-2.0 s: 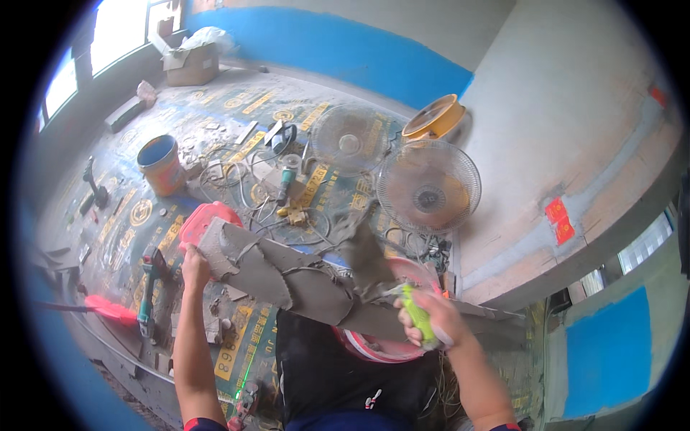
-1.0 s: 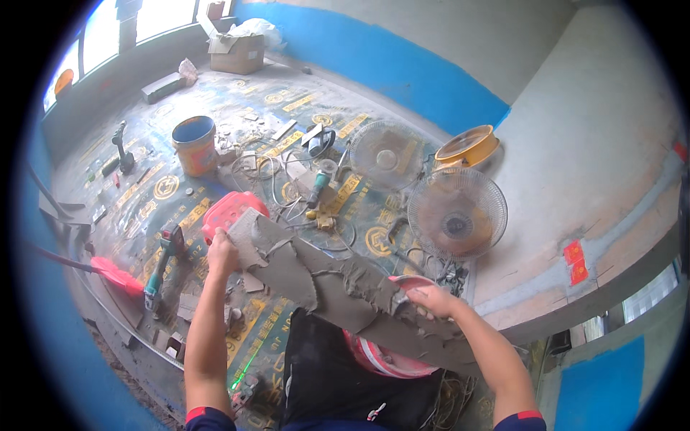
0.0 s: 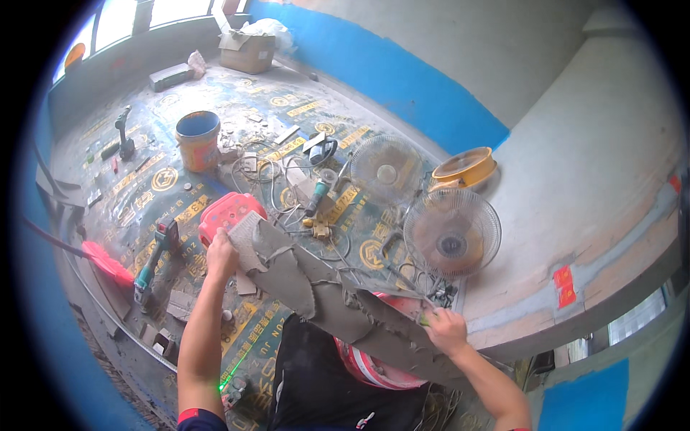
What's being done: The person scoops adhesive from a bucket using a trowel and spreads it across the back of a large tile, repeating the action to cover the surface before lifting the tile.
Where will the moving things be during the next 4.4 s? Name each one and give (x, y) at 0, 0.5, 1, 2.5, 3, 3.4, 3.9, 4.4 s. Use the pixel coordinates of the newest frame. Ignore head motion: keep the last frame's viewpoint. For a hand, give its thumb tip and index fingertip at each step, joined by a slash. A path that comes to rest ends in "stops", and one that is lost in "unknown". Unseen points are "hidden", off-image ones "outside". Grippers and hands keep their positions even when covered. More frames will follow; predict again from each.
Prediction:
trowel with green handle: (405, 306) (405, 274) (439, 343) (495, 361) (459, 360) (485, 366) (480, 359) (479, 351)
long tile coated with adhesive: (350, 312) (344, 315) (359, 325) (369, 334) stops
left hand: (225, 241)/(225, 237) (219, 239)/(219, 236) (220, 238)/(218, 231) (213, 234)/(212, 230) (211, 232)/(209, 230) (212, 231)/(211, 230) (207, 232)/(205, 228) (212, 231)/(210, 224)
right hand: (427, 326)/(427, 314) (423, 312)/(430, 301) (458, 352)/(459, 362) (493, 387)/(502, 373) (464, 391)/(464, 376) (485, 398)/(487, 383) (487, 393)/(487, 378) (488, 378)/(487, 364)

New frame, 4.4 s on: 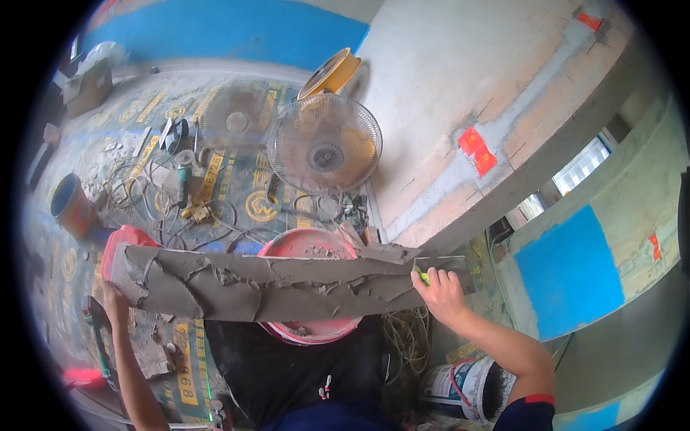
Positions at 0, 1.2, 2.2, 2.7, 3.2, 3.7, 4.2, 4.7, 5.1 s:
trowel with green handle: (401, 261) (185, 244) (281, 319) (154, 310) (251, 303) (211, 312) (218, 331) (128, 301) (136, 316)
long tile coated with adhesive: (293, 288) (229, 293) (270, 290) (250, 291) (237, 291) (240, 288) (233, 293) (236, 287) (228, 294)
left hand: (110, 285)/(105, 280) (117, 283)/(117, 283) (113, 297)/(106, 285) (113, 285)/(111, 285) (114, 287)/(112, 288) (113, 286)/(111, 288) (113, 287)/(112, 287) (114, 283)/(118, 284) (97, 291)/(117, 289)
right hand: (428, 287)/(418, 272) (205, 238)/(211, 233) (309, 339)/(296, 356) (158, 332)/(165, 344) (289, 303)/(285, 323) (233, 319)/(249, 323) (253, 339)/(244, 363) (140, 313)/(146, 332) (154, 345)/(170, 335)

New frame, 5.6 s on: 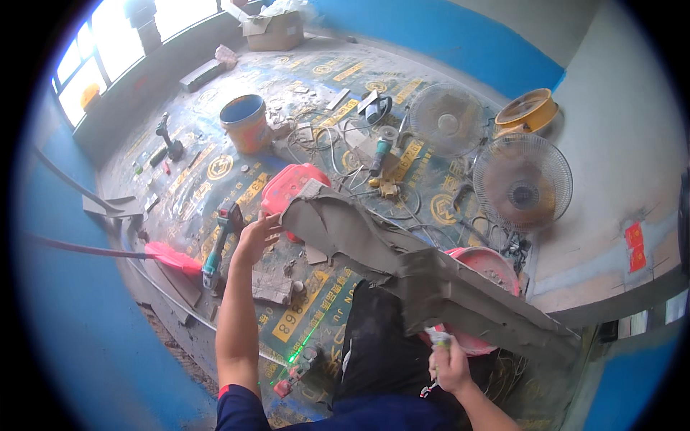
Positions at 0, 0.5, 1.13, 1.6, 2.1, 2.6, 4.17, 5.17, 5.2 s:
trowel with green handle: (425, 306) (330, 285) (351, 200) (394, 219) (401, 218) (314, 182) (558, 331) hidden hidden
long tile coated with adhesive: (423, 280) (419, 273) (404, 267) (406, 265) (400, 265) (392, 257) (392, 257) (452, 304) (451, 301)
left hand: (263, 212)/(279, 216) (264, 213)/(281, 215) (272, 215)/(287, 214) (275, 217)/(287, 215) (279, 217)/(290, 214) (240, 266)/(254, 258) (349, 304)/(358, 303) (332, 267)/(340, 265) (328, 266)/(336, 264)
right hand: (435, 346)/(433, 348) (345, 315)/(346, 324) (371, 206)/(386, 208) (416, 227)/(426, 238) (429, 236)/(440, 241) (331, 187)/(344, 177) (568, 367)/(562, 368) outside outside

